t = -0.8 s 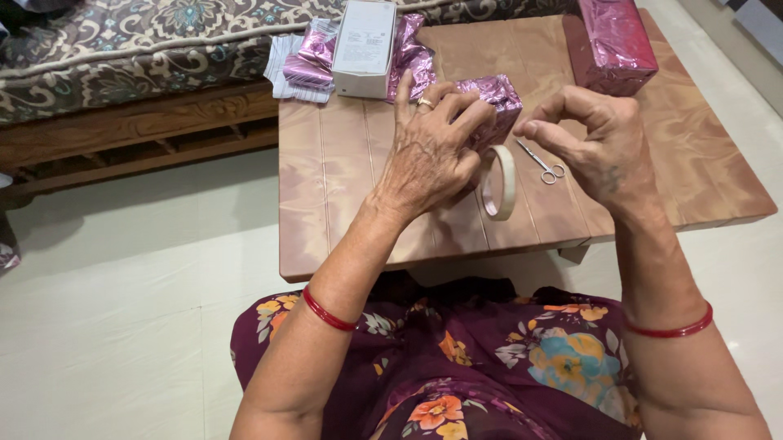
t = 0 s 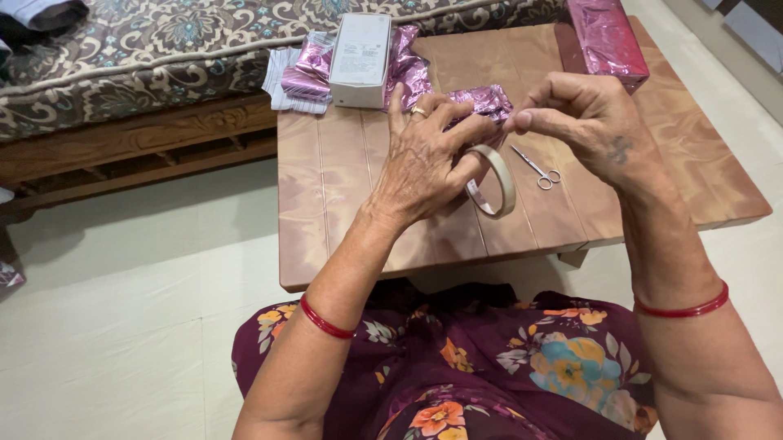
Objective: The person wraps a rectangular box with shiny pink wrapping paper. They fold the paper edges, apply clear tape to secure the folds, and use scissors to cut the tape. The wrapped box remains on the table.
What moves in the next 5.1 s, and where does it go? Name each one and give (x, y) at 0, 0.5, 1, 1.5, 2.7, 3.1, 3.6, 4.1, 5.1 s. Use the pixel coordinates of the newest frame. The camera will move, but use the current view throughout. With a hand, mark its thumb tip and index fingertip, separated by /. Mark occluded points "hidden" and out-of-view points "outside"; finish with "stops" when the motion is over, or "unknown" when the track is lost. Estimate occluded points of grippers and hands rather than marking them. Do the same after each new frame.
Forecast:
roll of clear tape: (489, 181) (490, 186) (492, 193) (512, 176) (509, 171) (503, 178) (506, 173) (503, 175) (498, 182)
left hand: (481, 155)/(490, 133) (481, 164)/(486, 148) (486, 169)/(482, 155) (479, 169)/(473, 157) (472, 170)/(463, 160) (466, 168)/(467, 155) (466, 165)/(464, 155) (467, 167)/(463, 159) (467, 171)/(467, 150)
right hand: (523, 118)/(521, 119) (531, 117)/(529, 118) (541, 92)/(545, 93) (492, 64)/(493, 63) (480, 87)/(481, 84) (480, 86)/(480, 86) (476, 90)/(480, 79) (486, 103)/(478, 83) (481, 121)/(481, 87)

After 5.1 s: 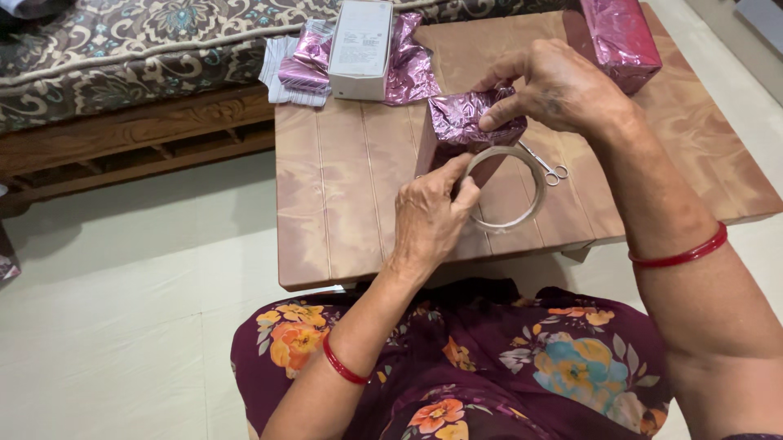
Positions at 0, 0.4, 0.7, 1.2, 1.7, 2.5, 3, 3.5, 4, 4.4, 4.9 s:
roll of clear tape: (503, 188) (493, 193) (495, 185) (474, 192) (477, 193) (467, 176) (465, 173) stops
small steel scissors: (546, 166) (546, 166) (546, 166) (546, 166) (546, 166) (546, 166) (546, 166) (546, 166) (542, 162) (538, 161) (562, 161)
left hand: (471, 177)/(471, 154) (470, 195)/(479, 165) (469, 195)/(464, 159) (494, 193)/(471, 146) (501, 197)/(483, 143) (494, 183)/(474, 138) (490, 179)/(472, 133) (485, 181)/(472, 133) stops
right hand: (486, 124)/(485, 87) (482, 125)/(483, 86) (483, 123)/(485, 84) (480, 125)/(484, 85) (480, 123)/(483, 84) (485, 109)/(473, 84) (484, 106)/(484, 83) (525, 91)/(515, 93) (549, 167)/(555, 162) (540, 163)/(548, 160) (561, 169)/(568, 171)

